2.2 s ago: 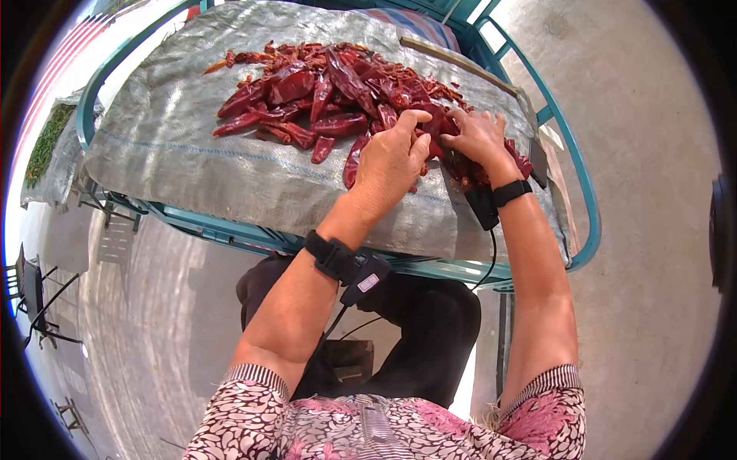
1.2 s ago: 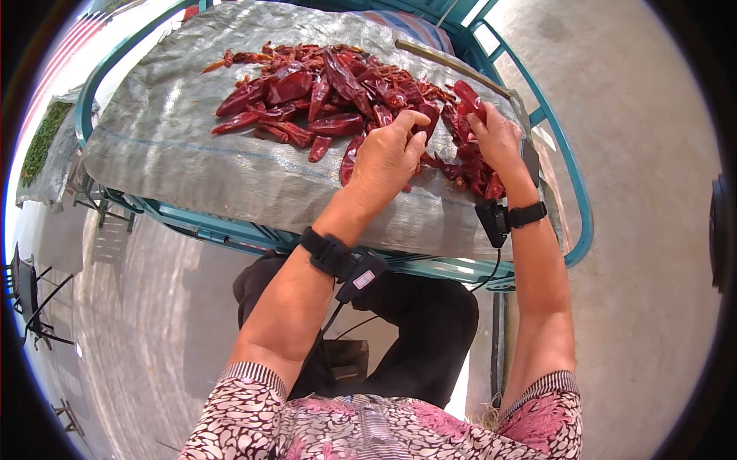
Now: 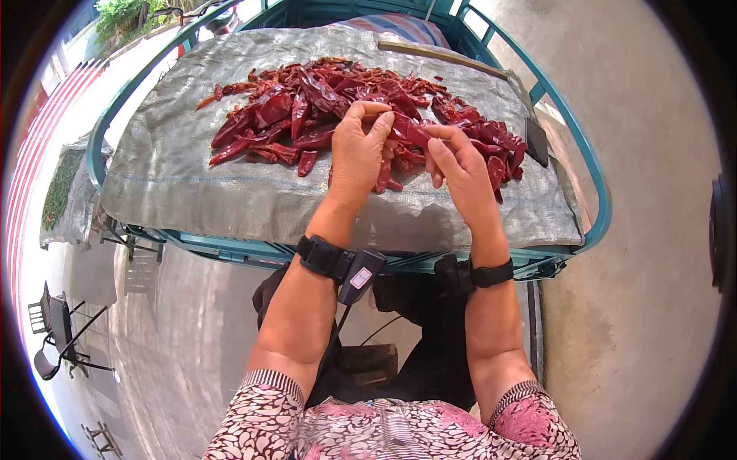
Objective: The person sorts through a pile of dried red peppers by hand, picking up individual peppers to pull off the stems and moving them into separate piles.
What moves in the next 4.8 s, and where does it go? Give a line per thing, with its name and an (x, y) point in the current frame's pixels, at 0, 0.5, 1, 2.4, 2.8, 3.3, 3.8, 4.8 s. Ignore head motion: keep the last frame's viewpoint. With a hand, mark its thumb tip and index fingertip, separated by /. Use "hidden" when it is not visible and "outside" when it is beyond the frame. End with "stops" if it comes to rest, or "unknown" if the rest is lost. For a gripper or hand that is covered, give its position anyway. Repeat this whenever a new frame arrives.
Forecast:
broad dried red pepper: (408, 130) (457, 139) hidden hidden hidden hidden hidden hidden
short dark red pepper: hidden hidden hidden (439, 117) (406, 123) (436, 119) hidden hidden
tapered dried red pepper: (383, 170) (383, 170) (383, 170) (383, 170) (383, 170) (383, 170) (389, 168) (402, 163)
left hand: (392, 115)/(391, 112) (358, 127)/(351, 107) (370, 130)/(372, 117) (380, 130)/(379, 124) (407, 138)/(398, 117) (371, 130)/(370, 118) (390, 138)/(383, 130) (401, 160)/(402, 148)
right hand: (427, 145)/(422, 138) (474, 130)/(482, 117) (429, 129)/(425, 119) (439, 110)/(437, 96) (416, 114)/(409, 103) (453, 108)/(461, 97) (422, 153)/(414, 136) (409, 146)/(408, 141)

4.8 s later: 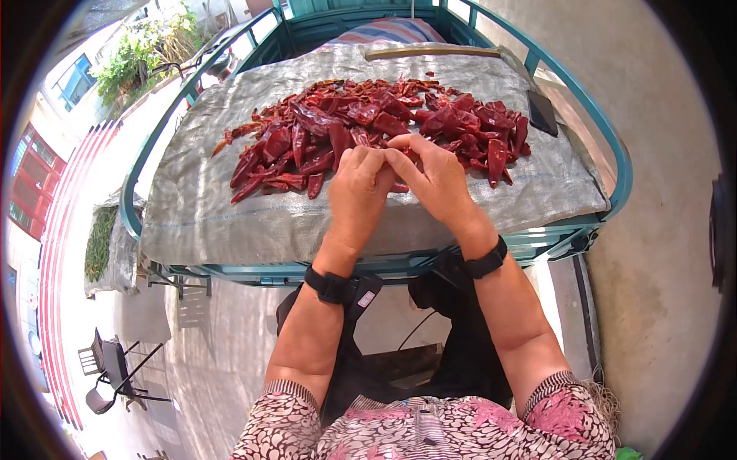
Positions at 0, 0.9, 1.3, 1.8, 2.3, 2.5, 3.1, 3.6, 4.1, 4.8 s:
tapered dried red pepper: (393, 168) (394, 161) (440, 153) hidden hidden hidden hidden hidden hidden hidden
long dried red pepper: (389, 124) (389, 124) (389, 124) (403, 130) (407, 129) (427, 161) (444, 179) (444, 179) hidden hidden
slim dried red pepper: hidden hidden hidden (390, 190) (390, 190) (391, 191) (408, 191) (408, 158) (411, 146) hidden
wide dark red pepper: hidden hidden hidden hidden hidden hidden (396, 128) (396, 128) (396, 128) (380, 134)
left hand: (392, 165)/(390, 154) (394, 157)/(396, 143) (399, 171)/(388, 154) (391, 140)/(383, 136) (373, 168)/(374, 148) (371, 188)/(382, 168) (401, 181)/(406, 183) (405, 170)/(405, 157) (402, 145)/(397, 143) (356, 173)/(333, 154)
right hand: (391, 151)/(393, 146) (409, 143)/(410, 136) (463, 109)/(469, 99) (426, 125)/(429, 118) (432, 121)/(433, 121) (432, 135)/(435, 132) (438, 130)/(446, 129) (446, 128)/(455, 135) (427, 144)/(423, 127) (399, 136)/(399, 117)

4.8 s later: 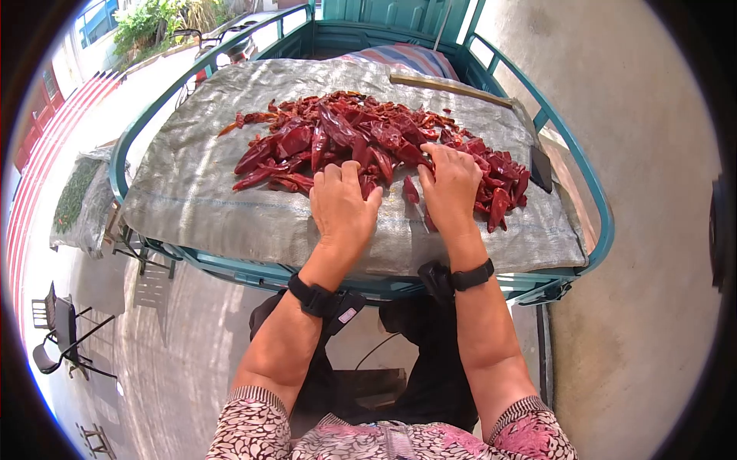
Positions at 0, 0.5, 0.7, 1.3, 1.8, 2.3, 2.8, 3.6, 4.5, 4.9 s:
wide dark red pepper: (405, 159) (394, 162) (388, 163) (415, 187) hidden hidden hidden hidden hidden hidden
left hand: (372, 190)/(355, 166) (363, 194)/(354, 168) (383, 181)/(370, 155) (357, 199)/(343, 192) (387, 190)/(383, 182) (362, 191)/(361, 174) (380, 185)/(383, 161) (392, 176)/(386, 170) (385, 181)/(389, 172) (393, 186)/(389, 180)
right hand: (420, 165)/(425, 147) (412, 153)/(413, 137) (400, 160)/(403, 140) (424, 162)/(428, 159) (396, 167)/(398, 159) (435, 164)/(442, 155) (424, 165)/(429, 156) (459, 165)/(469, 156) (460, 158)/(456, 159) (430, 174)/(434, 169)

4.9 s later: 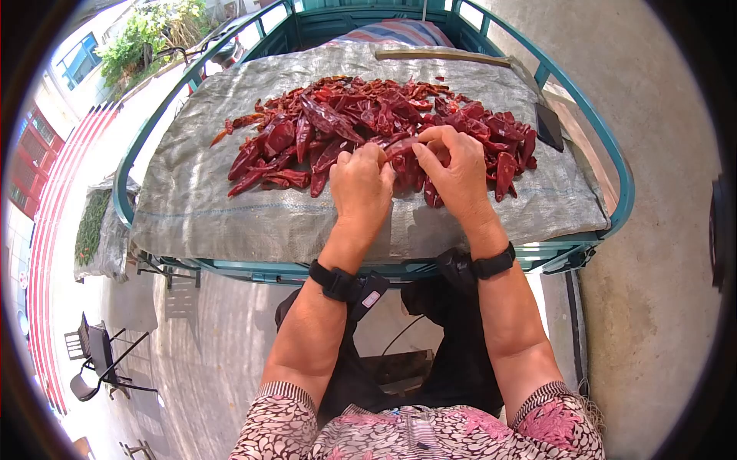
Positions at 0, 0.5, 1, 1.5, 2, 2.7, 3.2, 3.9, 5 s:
curved dried red pepper: (401, 148) (391, 161) (391, 161) hidden hidden hidden hidden hidden hidden
narrow dried red pepper: hidden hidden hidden (405, 136) (459, 116) hidden hidden hidden hidden
stubby dried red pepper: hidden hidden hidden hidden hidden (404, 79) (432, 101) hidden hidden
flat dried red pepper: hidden hidden hidden hidden hidden hidden hidden (399, 113) (357, 112)
left hand: (384, 167)/(379, 161) (373, 157)/(373, 146) (379, 149)/(376, 134) (385, 141)/(385, 135) (360, 139)/(358, 126) (359, 144)/(340, 109) (361, 144)/(351, 124) (365, 149)/(354, 128) (348, 132)/(356, 123)
right hand: (418, 148)/(422, 142) (423, 145)/(422, 139) (426, 146)/(425, 140) (426, 146)/(420, 116) (456, 108)/(464, 90) (414, 92)/(414, 78) (447, 98)/(443, 80) (400, 133)/(412, 114) (363, 109)/(358, 108)

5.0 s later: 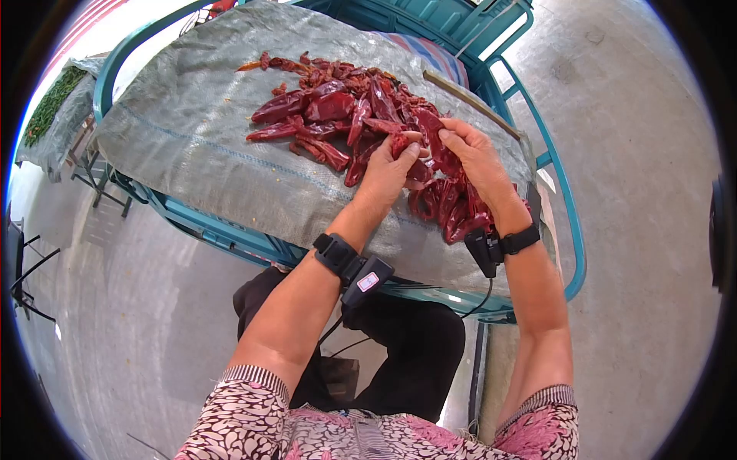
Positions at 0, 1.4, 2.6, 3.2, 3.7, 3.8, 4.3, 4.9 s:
flat dried red pepper: (431, 130) (419, 141) (406, 152) (415, 159) (432, 135) (462, 136) hidden hidden
left hand: (416, 144)/(420, 137) (422, 147)/(424, 154) (417, 152)/(415, 140) (401, 136)/(413, 131) (414, 143)/(421, 135) (409, 155)/(413, 143) (421, 181)/(424, 175) (418, 187)/(421, 181)
right hand: (441, 132)/(431, 127) (474, 135)/(482, 130) (455, 137)/(461, 129) (443, 153)/(447, 140) (435, 152)/(440, 132) (461, 150)/(468, 132) (461, 151)/(454, 144) (442, 164)/(435, 152)

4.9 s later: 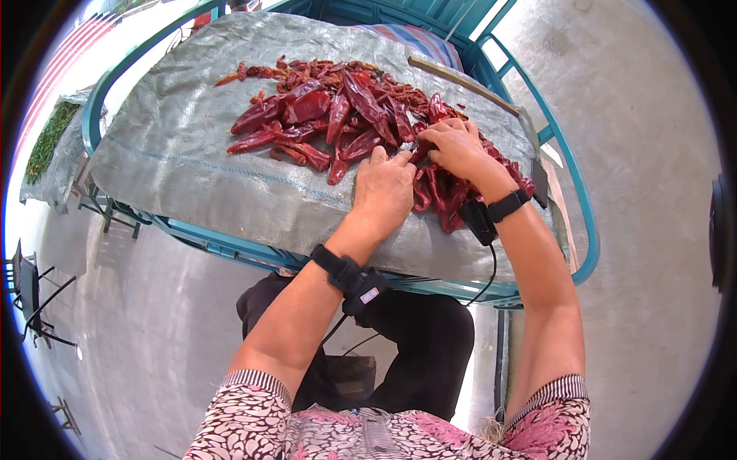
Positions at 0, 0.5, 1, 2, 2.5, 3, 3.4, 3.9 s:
dark dried red pepper: hidden (439, 146) (407, 124) (410, 144) (416, 150) (422, 156) (422, 156) hidden
left hand: (407, 177)/(410, 171) (394, 168)/(398, 159) (390, 153)/(376, 123) (396, 146)/(384, 123) (392, 159)/(394, 153) (394, 151)/(387, 136) (390, 157)/(394, 147) (389, 158)/(391, 153)
right hand: (433, 150)/(424, 139) (436, 121)/(434, 112) (424, 133)/(425, 130) (425, 138)/(419, 131) (396, 115)/(406, 97) (428, 121)/(431, 116) (433, 108)/(436, 93) (416, 119)/(407, 113)

